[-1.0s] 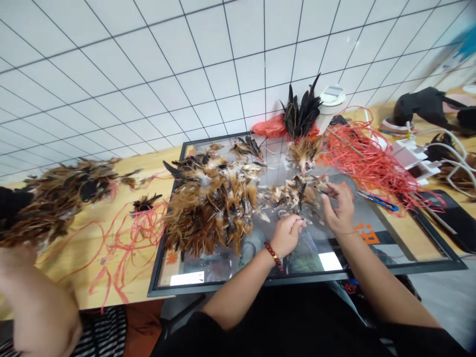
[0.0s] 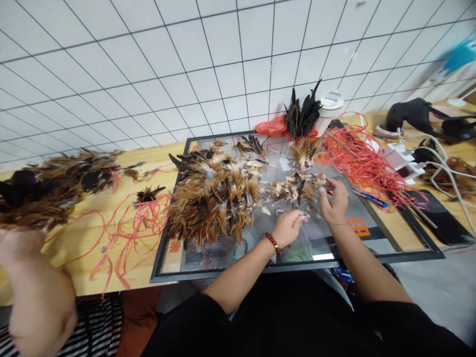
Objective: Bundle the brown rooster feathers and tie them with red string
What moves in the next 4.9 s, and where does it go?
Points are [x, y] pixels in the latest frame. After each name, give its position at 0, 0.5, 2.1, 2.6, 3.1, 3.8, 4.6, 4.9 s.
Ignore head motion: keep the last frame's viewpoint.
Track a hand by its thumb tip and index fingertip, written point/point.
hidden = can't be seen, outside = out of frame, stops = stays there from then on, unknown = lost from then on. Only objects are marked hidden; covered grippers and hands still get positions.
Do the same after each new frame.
small bunch of brown feathers: [289, 234] [289, 229] hidden hidden [264, 210] [280, 212] [279, 220] [275, 217]
right hand: [320, 189]/[323, 180] [322, 186]/[325, 176] [298, 193]/[296, 190] [295, 200]/[295, 201] [285, 211]/[284, 215] [280, 204]/[287, 198] [289, 199]/[289, 199] [315, 178]/[315, 179]

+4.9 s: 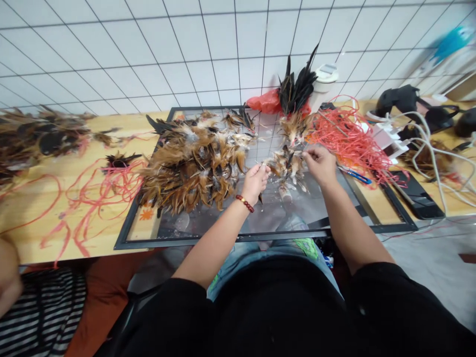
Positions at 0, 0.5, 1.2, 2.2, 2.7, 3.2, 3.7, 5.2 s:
small bunch of brown feathers: [259, 188] [258, 186] [257, 186] [272, 182] [268, 182] [265, 185] stops
left hand: [267, 164]/[268, 171] [267, 161]/[267, 170] [262, 163]/[264, 168] [277, 158]/[277, 162] [262, 157]/[264, 165] [257, 157]/[260, 166] [254, 161]/[258, 166] [258, 161]/[261, 167]
right hand: [303, 151]/[303, 154] [290, 153]/[295, 158] [295, 168]/[289, 169] [278, 168]/[282, 176] [282, 163]/[280, 162] [282, 164]/[282, 163] [296, 153]/[300, 158] [284, 165]/[289, 163]

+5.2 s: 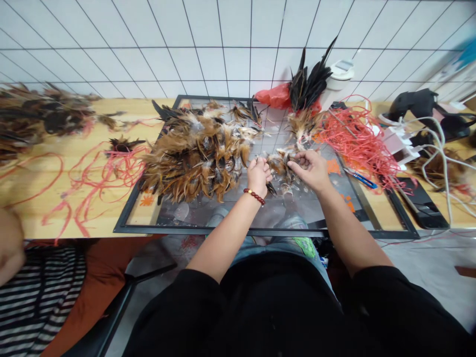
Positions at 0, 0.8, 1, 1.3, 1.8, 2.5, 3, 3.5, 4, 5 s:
small bunch of brown feathers: [269, 184] [275, 184] [273, 184] [273, 179] [272, 177] [278, 183] [278, 182] [280, 192] stops
left hand: [262, 157]/[264, 162] [282, 152]/[281, 162] [280, 154]/[279, 163] [268, 151]/[269, 161] [265, 154]/[267, 160] [282, 156]/[280, 165] [282, 157]/[280, 165] [298, 167]/[292, 177] [298, 167]/[290, 177] [294, 163]/[290, 175]
right hand: [288, 163]/[293, 161] [284, 168]/[286, 170] [283, 168]/[285, 171] [296, 155]/[297, 161] [295, 154]/[300, 157] [285, 169]/[281, 170] [284, 169]/[282, 166] [295, 161]/[286, 159] [292, 165]/[284, 166] [292, 164]/[285, 168]

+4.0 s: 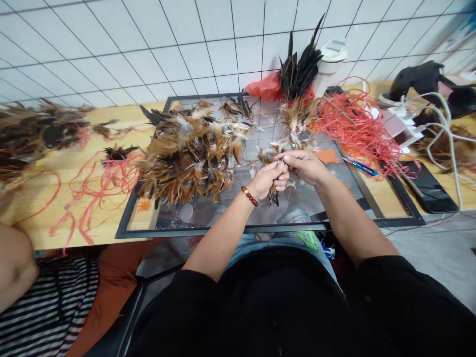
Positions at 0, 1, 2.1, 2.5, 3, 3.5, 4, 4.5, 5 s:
small bunch of brown feathers: [274, 189] [276, 188] [329, 122] [278, 181] [273, 187] [259, 177] [261, 178] [258, 176] [257, 175]
left hand: [290, 161]/[283, 171] [286, 157]/[283, 169] [282, 151]/[289, 169] [284, 157]/[290, 166] [288, 162]/[287, 171] [254, 148]/[257, 155] [259, 149]/[261, 156] [251, 146]/[254, 155] [249, 147]/[253, 155]
right hand: [283, 158]/[277, 160] [284, 158]/[278, 162] [316, 132]/[324, 140] [286, 162]/[288, 164] [280, 158]/[284, 163] [287, 158]/[291, 159] [289, 150]/[294, 152] [302, 140]/[303, 142] [274, 156]/[275, 156]

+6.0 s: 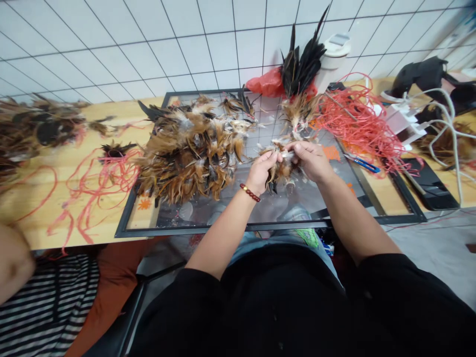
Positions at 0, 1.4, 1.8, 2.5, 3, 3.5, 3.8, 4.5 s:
small bunch of brown feathers: [271, 178] [262, 171] [266, 171] [272, 176] [265, 176] [270, 178] [269, 176] [272, 173]
left hand: [282, 148]/[279, 161] [256, 144]/[259, 154] [265, 145]/[267, 156] [283, 153]/[282, 163] [263, 145]/[265, 156] [274, 150]/[276, 159] [274, 146]/[274, 155] unknown
right hand: [292, 146]/[285, 153] [288, 170]/[285, 167] [289, 153]/[294, 153] [283, 156]/[285, 156] [286, 163]/[289, 163] [292, 145]/[296, 145] [278, 163]/[274, 163] [283, 154]/[282, 155]

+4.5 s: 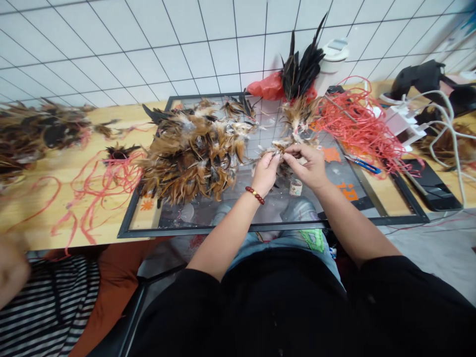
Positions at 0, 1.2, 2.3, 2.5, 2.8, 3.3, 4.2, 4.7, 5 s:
right hand: [283, 156]/[282, 156] [311, 148]/[304, 141] [274, 160]/[277, 165] [275, 162]/[275, 167] [275, 161]/[277, 166] [272, 165]/[273, 163] [273, 162]/[279, 168] [292, 144]/[293, 150] [293, 150]/[296, 147]

